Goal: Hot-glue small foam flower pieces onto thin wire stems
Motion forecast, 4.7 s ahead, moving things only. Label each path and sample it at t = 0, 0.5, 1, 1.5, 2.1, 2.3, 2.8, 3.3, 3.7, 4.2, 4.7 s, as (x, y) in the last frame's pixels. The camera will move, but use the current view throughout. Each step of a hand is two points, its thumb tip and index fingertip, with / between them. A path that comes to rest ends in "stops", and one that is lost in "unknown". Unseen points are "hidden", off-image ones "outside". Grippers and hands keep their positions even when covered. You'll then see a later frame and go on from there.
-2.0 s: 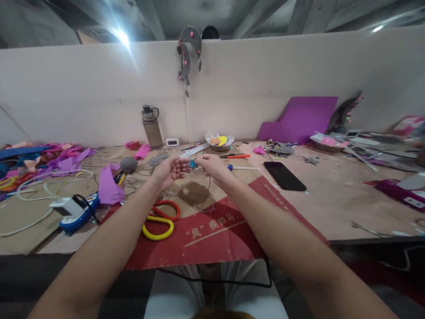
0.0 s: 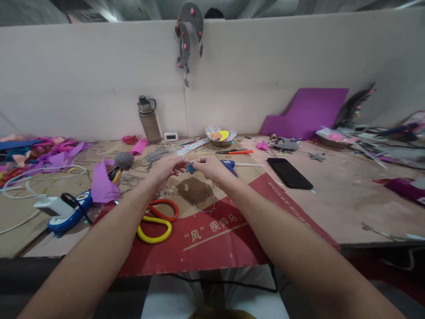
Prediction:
small blue foam flower on a thin gray strand: (191, 167) (191, 171) (191, 172) (190, 171) (190, 170) (189, 169) (193, 168) (191, 170) (182, 160) (177, 153) (171, 152)
blue hot glue gun: (228, 166) (228, 166) (228, 166) (228, 166) (228, 166) (228, 166) (228, 166) (228, 166) (228, 166) (228, 166) (219, 165)
left hand: (186, 158)/(187, 165) (191, 168)/(190, 169) (189, 171)/(189, 172) (189, 167)/(188, 171) (188, 171)/(187, 171) (186, 168)/(186, 170) (192, 168)/(191, 169) (191, 169)/(190, 172) (179, 160)/(179, 161) (175, 153)/(173, 154) (170, 151)/(169, 154)
right hand: (193, 166)/(196, 169) (193, 168)/(194, 170) (192, 170)/(193, 172) (193, 169)/(194, 171) (189, 167)/(189, 166) (190, 165)/(190, 166) (194, 163)/(197, 167) (192, 166)/(194, 169) (191, 166)/(188, 167) (186, 176)/(185, 182) (224, 172)/(225, 171)

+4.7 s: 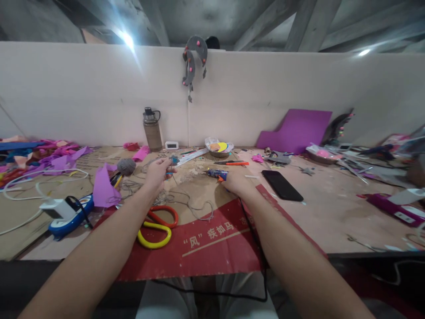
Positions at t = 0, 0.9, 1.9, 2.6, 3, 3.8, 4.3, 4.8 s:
small blue foam flower on a thin gray strand: (175, 160) (178, 164) (179, 165) (177, 163) (178, 162) (190, 167) (192, 169) (192, 170)
blue hot glue gun: (218, 175) (202, 163) (200, 165) (201, 165) (216, 161) (230, 177) stops
left hand: (174, 160)/(172, 162) (178, 165)/(175, 166) (179, 164)/(176, 166) (177, 163)/(175, 164) (177, 162)/(175, 164) (186, 168)/(185, 168) (190, 170)/(187, 171) (190, 170)/(188, 170)
right hand: (223, 182)/(224, 181) (202, 176)/(199, 170) (200, 177)/(198, 168) (200, 177)/(198, 166) (208, 170)/(211, 166) (190, 175)/(198, 168) (194, 170)/(201, 167) (198, 170)/(199, 170)

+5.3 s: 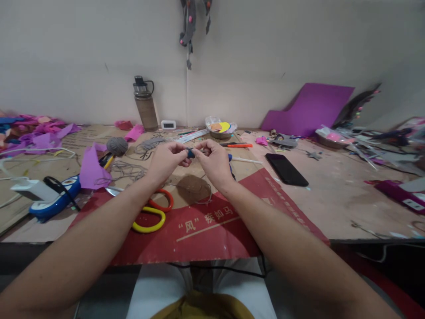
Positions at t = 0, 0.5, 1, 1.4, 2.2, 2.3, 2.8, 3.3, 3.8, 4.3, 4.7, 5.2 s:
small blue foam flower on a thin gray strand: (191, 153) (192, 154) (192, 156) (190, 156) (189, 153) (189, 153) (190, 153) (191, 154) (193, 155) (194, 158) (192, 160) (193, 162)
left hand: (192, 151)/(190, 152) (193, 154)/(192, 155) (194, 155)/(193, 156) (191, 153)/(189, 155) (189, 151)/(186, 152) (190, 151)/(187, 152) (191, 151)/(187, 152) (193, 151)/(191, 154) (190, 151)/(192, 152) (195, 156)/(192, 158) (193, 159)/(191, 161) (195, 159)/(192, 161)
right hand: (194, 149)/(196, 151) (195, 150)/(197, 151) (195, 151)/(197, 152) (194, 152)/(195, 152) (194, 153)/(196, 156) (194, 153)/(196, 156) (193, 152)/(197, 156) (194, 152)/(197, 151) (197, 153)/(198, 155) (195, 156)/(198, 159) stops

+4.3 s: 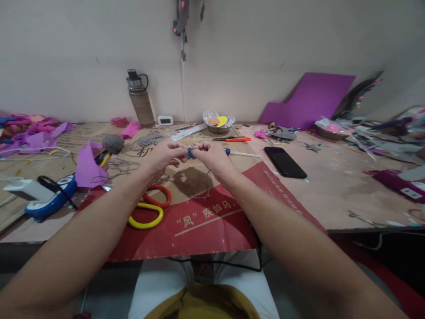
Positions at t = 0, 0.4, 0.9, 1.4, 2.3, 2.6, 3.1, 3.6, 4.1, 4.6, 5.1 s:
small blue foam flower on a thin gray strand: (190, 153) (189, 155) (189, 157) (188, 153) (176, 142) (160, 136) (150, 133) (156, 130) (107, 107) (189, 148) (192, 154)
left hand: (191, 151)/(189, 153) (190, 154)/(188, 156) (191, 154)/(188, 157) (188, 150)/(185, 153) (174, 141)/(174, 143) (158, 135)/(157, 138) (148, 132)/(147, 132) (152, 130)/(151, 132) (113, 109)/(113, 110) (187, 145)/(188, 146) (190, 151)/(190, 153)
right hand: (192, 151)/(195, 154) (190, 154)/(193, 156) (191, 154)/(193, 155) (192, 151)/(194, 146) (188, 152)/(192, 159) (194, 143)/(197, 150) (219, 117)/(210, 131) (210, 137)/(210, 147) (218, 140)/(215, 138) (199, 141)/(204, 146) (192, 148)/(197, 155)

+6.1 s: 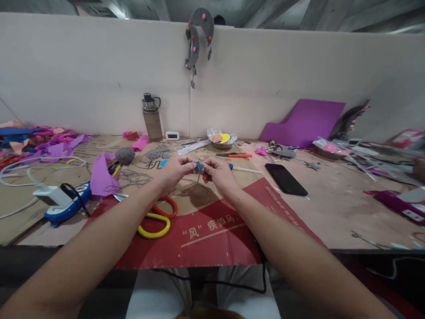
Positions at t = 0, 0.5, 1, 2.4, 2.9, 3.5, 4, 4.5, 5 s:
small blue foam flower on a thin gray strand: (199, 167) (181, 152) (177, 148) (179, 146) stops
blue hot glue gun: (230, 167) (230, 167) (220, 161) (210, 147) (209, 149) (210, 148) stops
left hand: (199, 166)/(198, 167) (180, 151)/(177, 154) (175, 148)/(172, 151) (178, 147)/(177, 149) (180, 148)/(179, 150) stops
right hand: (199, 165)/(203, 168) (225, 157)/(228, 164) (221, 169)/(222, 169) (208, 160)/(207, 145) (206, 160)/(206, 147) (207, 160)/(208, 141) stops

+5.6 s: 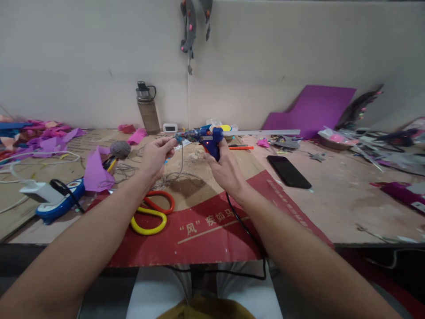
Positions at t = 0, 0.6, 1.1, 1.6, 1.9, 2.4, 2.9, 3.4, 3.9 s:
small blue foam flower on a thin gray strand: (179, 139) (178, 139) (180, 141) (189, 147) (188, 147) (192, 152) (194, 155) stops
blue hot glue gun: (210, 139) (210, 139) (221, 150) (227, 161) (227, 161) (227, 161) hidden hidden hidden
left hand: (177, 140)/(177, 142) (176, 140)/(175, 142) (179, 141)/(177, 142) (186, 147)/(185, 147) (186, 147)/(184, 148) (191, 150)/(188, 151) (194, 153)/(191, 155) (197, 156)/(196, 154) (196, 154)/(196, 156)
right hand: (206, 153)/(208, 132) (207, 153)/(207, 137) (219, 156)/(220, 155) (193, 155)/(199, 147) (191, 156)/(197, 150) (197, 150)/(200, 154) stops

